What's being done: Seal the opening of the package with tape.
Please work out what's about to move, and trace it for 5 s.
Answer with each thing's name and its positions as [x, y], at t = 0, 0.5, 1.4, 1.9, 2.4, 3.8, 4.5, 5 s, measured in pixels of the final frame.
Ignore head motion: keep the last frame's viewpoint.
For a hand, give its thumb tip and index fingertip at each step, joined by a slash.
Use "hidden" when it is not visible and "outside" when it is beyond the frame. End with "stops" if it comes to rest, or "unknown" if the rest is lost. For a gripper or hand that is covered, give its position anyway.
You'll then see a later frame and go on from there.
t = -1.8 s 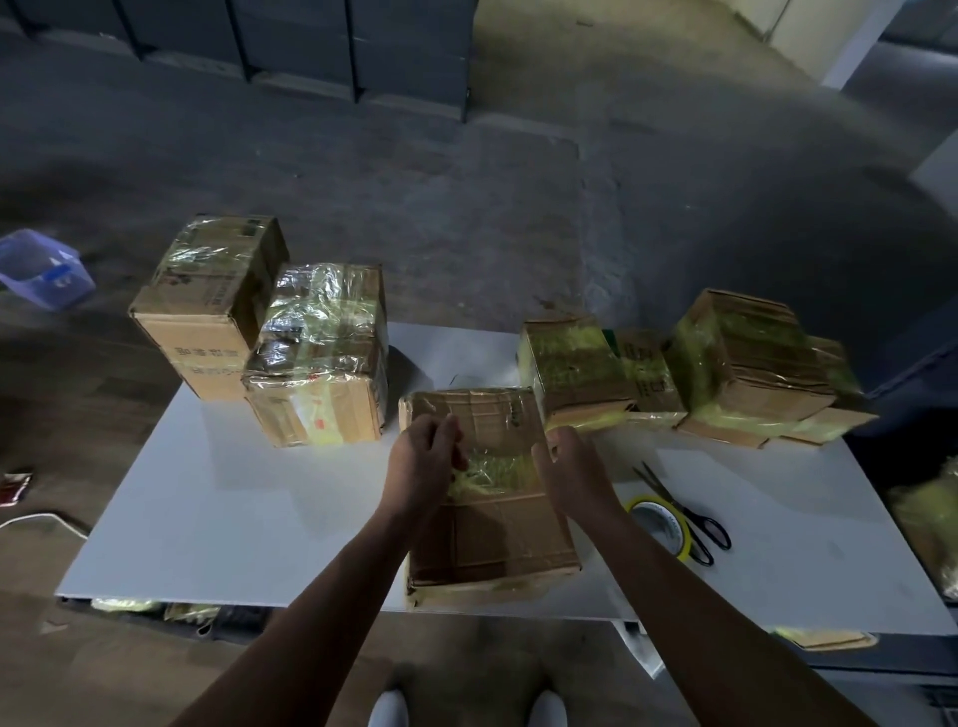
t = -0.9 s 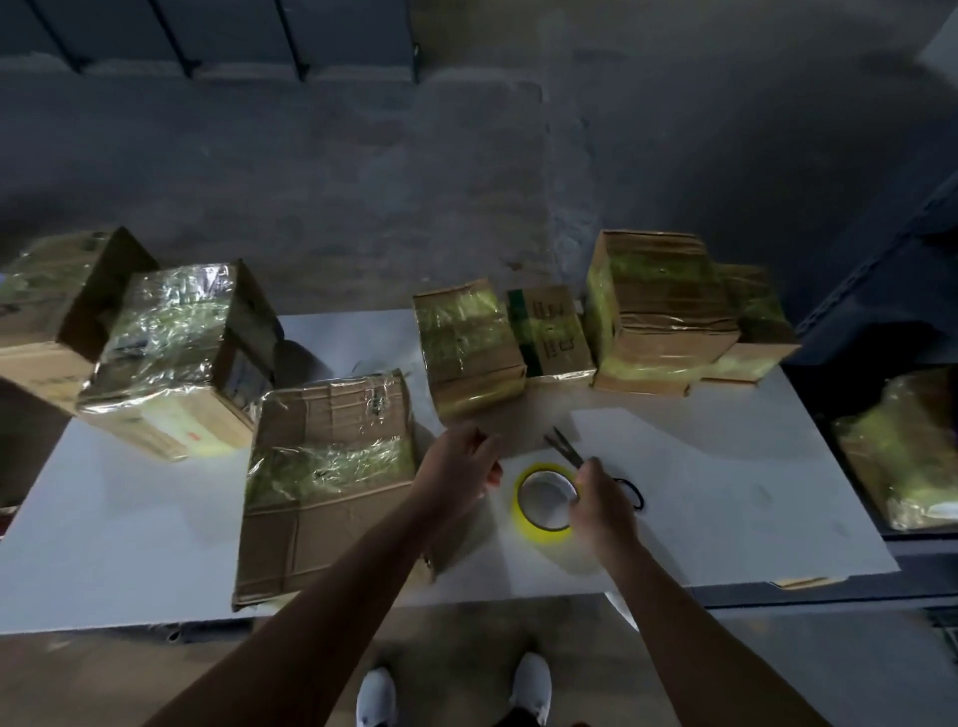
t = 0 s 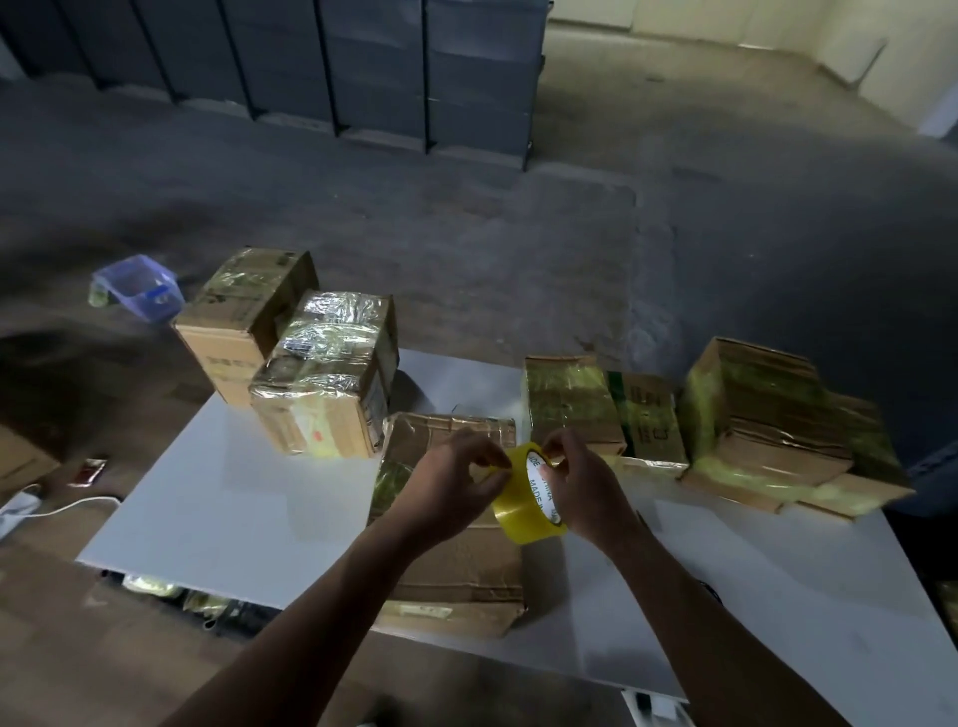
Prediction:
yellow tape roll: [528, 493] [483, 483] [438, 474] [429, 481] [428, 488] [478, 484] [485, 483] [505, 485]
left hand: [508, 468]/[509, 453] [444, 446]/[447, 455] [354, 464]/[360, 475] [364, 472]/[363, 497] [385, 481]/[396, 509] [394, 474]/[383, 468] [467, 537]/[437, 472] [499, 540]/[466, 478]
right hand: [536, 466]/[542, 449] [513, 444]/[499, 461] [430, 429]/[467, 457] [415, 432]/[449, 463] [422, 442]/[451, 473] [475, 442]/[513, 467] [488, 450]/[513, 483] [502, 451]/[527, 482]

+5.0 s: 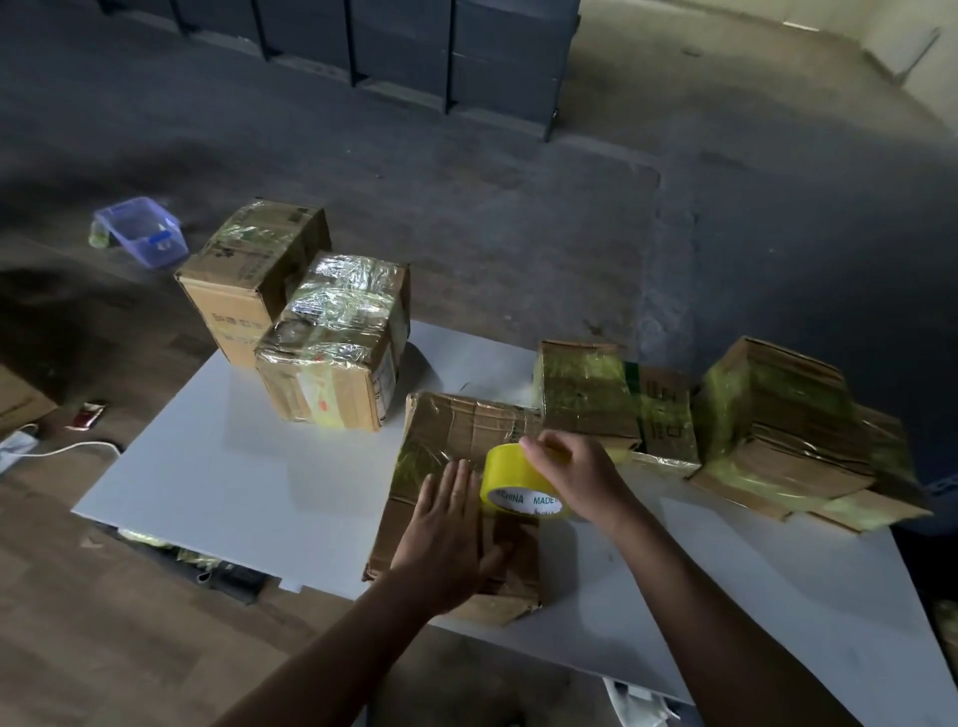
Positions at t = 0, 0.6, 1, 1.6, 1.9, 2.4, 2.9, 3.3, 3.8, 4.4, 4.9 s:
brown cardboard box with taped seam: [461, 505] [462, 504] [464, 501] [462, 486] [486, 475] [461, 476] [449, 473] [451, 474] stops
yellow tape roll: [524, 481] [579, 514] [575, 517] [564, 470] [527, 432] [465, 427] [494, 438] [476, 435] [520, 441] [537, 444] [555, 485]
left hand: [506, 530]/[475, 463] [512, 537]/[473, 464] [534, 627]/[560, 532] [517, 574]/[521, 517] [501, 559]/[484, 502] [444, 479]/[424, 408] [422, 471]/[404, 413] [463, 476]/[434, 405] [471, 467]/[437, 405] [503, 476]/[467, 410] [501, 490]/[497, 431]
right hand: [520, 442]/[542, 476] [559, 479]/[600, 503] [554, 485]/[577, 512] [557, 425]/[571, 456] [537, 387]/[540, 416] [453, 380]/[476, 408] [464, 388]/[510, 414] [463, 396]/[492, 427] [504, 387]/[537, 425] [530, 394]/[542, 428] [538, 447]/[564, 478]

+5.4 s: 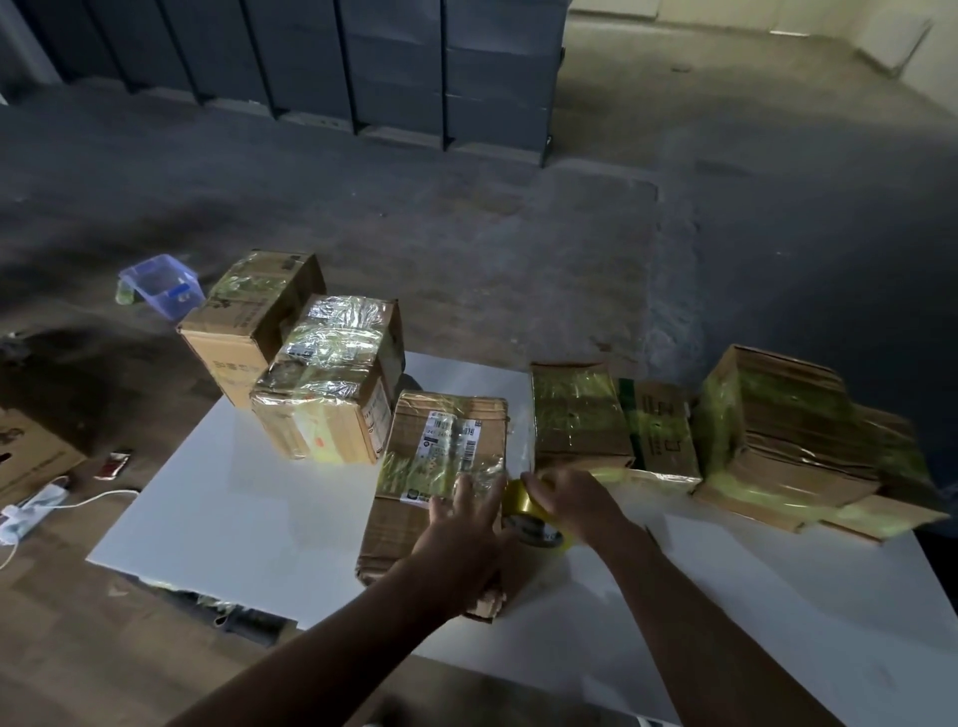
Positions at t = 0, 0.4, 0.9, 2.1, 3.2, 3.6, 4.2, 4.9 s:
brown cardboard box with taped seam: [437, 502] [441, 495] [428, 496] [440, 514] [450, 512] stops
yellow tape roll: [536, 514] [532, 488] [464, 464] [461, 478] [505, 479] [545, 485] [565, 516] [558, 516]
left hand: [480, 597]/[526, 509] [466, 599]/[476, 533] [417, 579]/[413, 518] [396, 519]/[399, 465] [487, 510]/[467, 452] [490, 521]/[469, 460] [528, 518]/[481, 463] [509, 584]/[543, 521]
right hand: [522, 471]/[541, 506] [519, 442]/[542, 477] [454, 426]/[475, 450] [440, 434]/[478, 460] [481, 432]/[513, 464] [524, 439]/[563, 470] [539, 474]/[562, 503] [548, 475]/[565, 497]

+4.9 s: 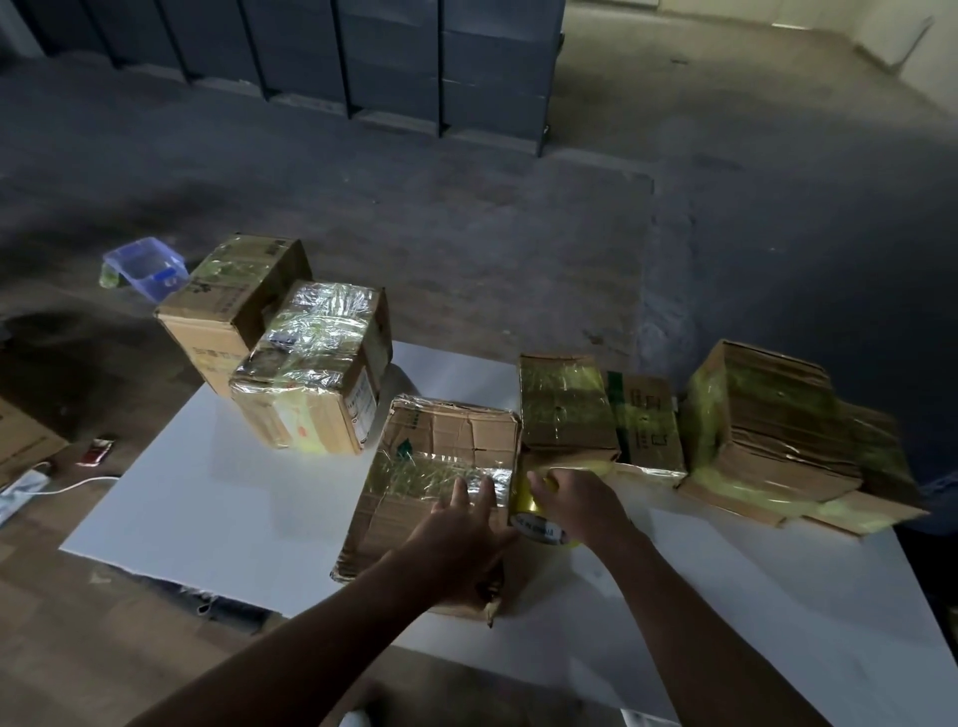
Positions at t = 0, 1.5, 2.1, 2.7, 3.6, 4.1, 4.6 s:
brown cardboard box with taped seam: [431, 507] [398, 510] [404, 517] stops
yellow tape roll: [540, 510] [454, 467] [433, 469] [467, 470] [528, 483] [520, 508] [517, 511]
left hand: [489, 578]/[525, 515] [368, 587]/[364, 508] [414, 520]/[388, 443] [405, 516]/[384, 448] [445, 515]/[413, 448] [479, 534]/[460, 463] [499, 570]/[496, 485]
right hand: [532, 469]/[549, 490] [437, 421]/[469, 453] [408, 425]/[430, 446] [452, 421]/[487, 449] [503, 446]/[546, 469] [505, 474]/[518, 495] [500, 474]/[515, 501]

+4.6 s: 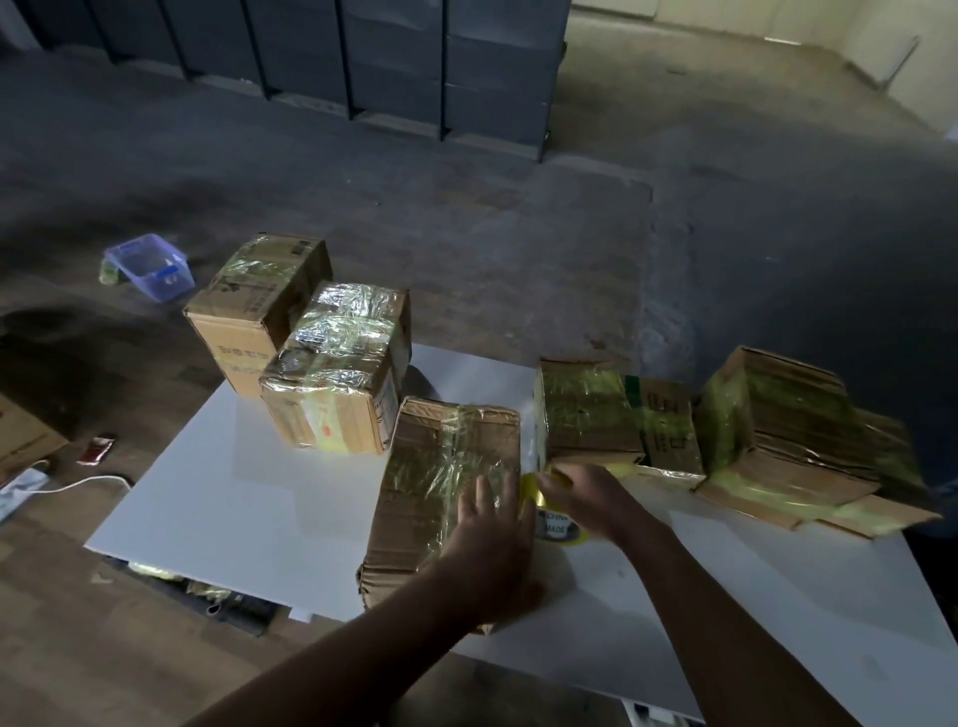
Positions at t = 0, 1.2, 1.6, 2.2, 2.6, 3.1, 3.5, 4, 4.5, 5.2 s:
brown cardboard box with taped seam: [446, 513] [468, 520] [482, 529] [481, 527] [480, 528] [486, 527] [486, 528] [481, 525] [479, 526] [437, 495]
yellow tape roll: [551, 510] [454, 481] [493, 491] [488, 491] [545, 498] [530, 497] [547, 496] [598, 515] [621, 530] [524, 563]
left hand: [536, 567]/[531, 484] [415, 603]/[402, 555] [414, 626]/[411, 567] [463, 534]/[441, 464] [465, 533]/[440, 465] [494, 541]/[474, 474] [496, 544]/[475, 476] [559, 563]/[531, 487] [557, 578]/[527, 493] [491, 548]/[490, 476]
right hand: [534, 474]/[548, 500] [436, 453]/[468, 473] [462, 457]/[504, 479] [483, 456]/[485, 483] [521, 447]/[559, 481] [509, 455]/[544, 482] [528, 454]/[572, 479] [569, 474]/[611, 502] [594, 496]/[635, 516] [535, 528]/[550, 551]

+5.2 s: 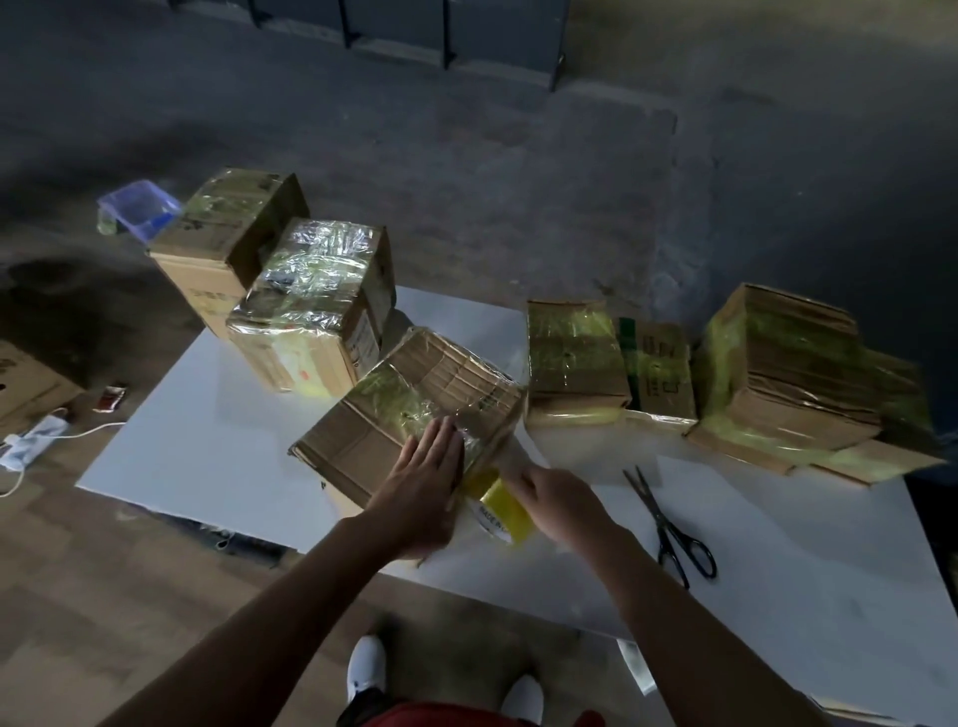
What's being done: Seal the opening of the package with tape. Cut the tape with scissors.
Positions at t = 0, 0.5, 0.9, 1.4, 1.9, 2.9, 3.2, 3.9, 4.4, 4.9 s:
brown cardboard box with taped seam: [407, 439] [403, 431] [407, 434] [407, 434] [407, 434] [420, 427] [418, 417] stops
yellow tape roll: [501, 507] [476, 515] [476, 515] [476, 515] [476, 515] [476, 515] [476, 515] [441, 527] stops
black-handled scissors: [668, 528] [668, 528] [668, 528] [665, 530] [643, 531] [511, 461] [497, 470] [516, 483] [523, 477] [518, 475]
left hand: [461, 492]/[459, 421] [449, 493]/[453, 421] [564, 494]/[585, 452] [673, 543]/[685, 527] [643, 512]/[655, 503] [416, 501]/[451, 444] [393, 480]/[435, 436] [426, 496]/[397, 496] [417, 523]/[394, 484] [421, 526]/[401, 491]
right hand: [508, 473]/[525, 495] [533, 467]/[549, 494] [601, 474]/[605, 498] [692, 555]/[704, 544] [646, 561]/[650, 566] [508, 481]/[506, 461] [503, 490]/[497, 474] [538, 499]/[513, 493] [537, 501]/[523, 481] [526, 498]/[518, 483]

